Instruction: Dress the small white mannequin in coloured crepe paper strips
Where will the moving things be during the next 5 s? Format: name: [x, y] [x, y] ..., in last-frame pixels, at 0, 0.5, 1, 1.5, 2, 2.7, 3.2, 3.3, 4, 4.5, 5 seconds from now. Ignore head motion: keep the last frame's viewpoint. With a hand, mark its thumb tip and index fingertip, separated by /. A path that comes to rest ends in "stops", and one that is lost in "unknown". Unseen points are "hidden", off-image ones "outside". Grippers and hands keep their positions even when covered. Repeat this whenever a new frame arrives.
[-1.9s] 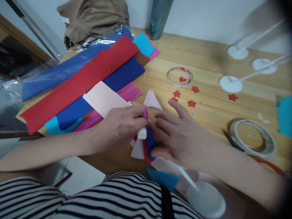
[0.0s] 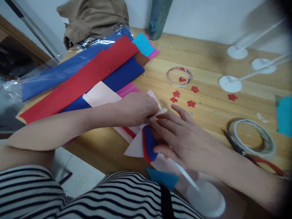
small white mannequin in multicoloured crepe paper dress: [148, 129] [149, 129] [150, 127] [150, 127] [150, 127] [151, 127] [151, 128] [151, 128] [151, 127] [154, 128] [154, 128]
narrow pale pink crepe paper strip: [159, 113] [158, 114] [160, 111] [161, 113] [161, 118] [161, 115] [160, 114] [160, 114] [157, 118] [159, 117] [153, 120]
left hand: [146, 117]/[142, 121] [147, 116]/[144, 121] [145, 116]/[143, 119] [144, 116]/[142, 124] [145, 118]/[150, 117] [145, 116]/[149, 117] [144, 117]/[146, 121] [144, 118]/[145, 123] [143, 118]/[141, 123] [141, 125]/[145, 127] [141, 123]/[144, 125]
right hand: [150, 145]/[148, 125] [159, 138]/[150, 127] [157, 112]/[158, 115] [163, 113]/[166, 118] [165, 114]/[168, 122] [161, 110]/[168, 117] [158, 108]/[166, 116] [160, 109]/[167, 116] [159, 113]/[168, 120] [162, 115]/[172, 122] [168, 120]/[156, 123]

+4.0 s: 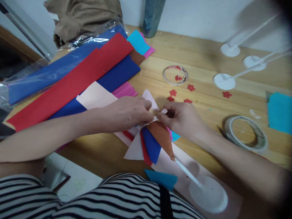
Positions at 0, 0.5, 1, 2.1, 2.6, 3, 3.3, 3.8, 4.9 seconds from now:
small white mannequin in multicoloured crepe paper dress: [149, 128] [151, 129] [151, 128] [160, 116] [239, 96] [248, 108] hidden hidden [242, 109]
narrow pale pink crepe paper strip: [154, 118] [156, 117] [150, 120] [151, 107] outside outside hidden hidden [263, 120]
left hand: [140, 119]/[138, 124] [138, 127]/[142, 128] [138, 124]/[141, 126] unknown
right hand: [156, 113]/[165, 120] [158, 115]/[169, 122] [165, 120]/[153, 124] [180, 151]/[193, 165] [194, 128]/[189, 134] [196, 132]/[193, 120] outside unknown

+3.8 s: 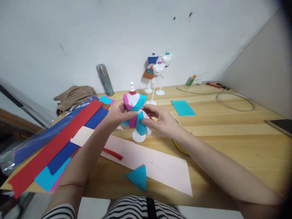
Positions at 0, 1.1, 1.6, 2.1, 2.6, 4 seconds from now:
small white mannequin in multicoloured crepe paper dress: [137, 114] [136, 115] [136, 119] [138, 115] [144, 111] [142, 107]
narrow pale pink crepe paper strip: [144, 113] [144, 116] [148, 128] [140, 123] [145, 121] [138, 107]
left hand: [140, 113]/[137, 106] [141, 119]/[136, 111] [139, 126]/[137, 113] [139, 126]/[139, 103] [134, 111]/[129, 117] [137, 124]/[133, 128]
right hand: [139, 120]/[135, 110] [135, 125]/[135, 112] [136, 134]/[133, 130] [138, 130]/[137, 132] [139, 126]/[135, 122] [140, 123]/[144, 128]

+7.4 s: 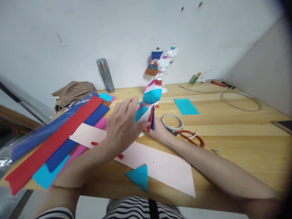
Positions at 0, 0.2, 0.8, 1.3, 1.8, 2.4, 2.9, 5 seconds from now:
small white mannequin in multicoloured crepe paper dress: [148, 108] [147, 108] [144, 108] [143, 107] [142, 104] [149, 107] [146, 106] hidden
narrow pale pink crepe paper strip: [145, 113] [144, 113] [142, 113] [141, 112] [137, 109] [141, 112] [138, 112] [134, 109]
left hand: [142, 118]/[138, 101] [139, 118]/[141, 103] [140, 117]/[141, 99] [139, 116]/[142, 103] [139, 112]/[136, 92] [144, 117]/[150, 99] [138, 113]/[136, 113] [135, 115]/[131, 123]
right hand: [141, 127]/[142, 129] [140, 127]/[141, 129] [138, 128]/[141, 130] [140, 129]/[145, 131] [151, 113]/[147, 107] [143, 116]/[145, 108] [146, 115]/[146, 100] unknown

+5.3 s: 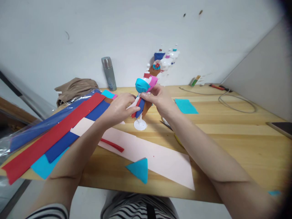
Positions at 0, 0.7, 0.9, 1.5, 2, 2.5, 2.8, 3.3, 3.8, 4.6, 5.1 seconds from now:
small white mannequin in multicoloured crepe paper dress: [143, 97] [143, 98] [143, 97] [142, 96] [141, 97] [135, 97] [134, 99] [133, 98] [129, 94] [130, 94] [130, 99]
narrow pale pink crepe paper strip: [136, 102] [137, 96] [137, 96] [136, 95] [140, 94] [138, 96] [138, 96] [140, 96] [139, 91] [140, 91] [141, 96]
left hand: [139, 105]/[134, 110] [139, 103]/[131, 110] [139, 104]/[132, 110] [136, 104]/[132, 110] [138, 99]/[134, 95] [137, 97]/[136, 93] [136, 97]/[134, 94] [137, 96]/[132, 96] [132, 92]/[125, 94] [134, 93]/[126, 94] [129, 98]/[130, 93]
right hand: [139, 93]/[141, 93] [139, 111]/[146, 116] [143, 110]/[144, 115] [148, 118]/[160, 121] [143, 94]/[144, 95] [145, 95]/[144, 95] [143, 99]/[144, 99] [145, 103]/[145, 104] [137, 102]/[142, 107] [139, 103]/[143, 110] [147, 97]/[147, 100]

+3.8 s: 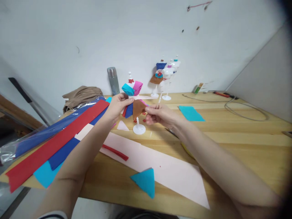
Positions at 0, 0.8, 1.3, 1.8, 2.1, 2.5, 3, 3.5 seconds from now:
small white mannequin in multicoloured crepe paper dress: [134, 101] [135, 100] [135, 105] [135, 104] [134, 103] [136, 103] [132, 101] [132, 109]
narrow pale pink crepe paper strip: [143, 97] [145, 98] [145, 103] [145, 104] [146, 103] [147, 102] [142, 99] [138, 116]
left hand: [137, 99]/[130, 100] [139, 99]/[130, 101] [135, 104]/[135, 100] [136, 103]/[135, 100] [136, 103]/[134, 99] [138, 102]/[135, 99] [134, 101]/[131, 98] [131, 107]/[134, 101]
right hand: [142, 108]/[147, 114] [143, 109]/[147, 116] [152, 104]/[152, 106] [147, 113]/[152, 116] [143, 114]/[142, 110] [147, 110]/[144, 111] [146, 115]/[145, 117] [144, 109]/[140, 108]

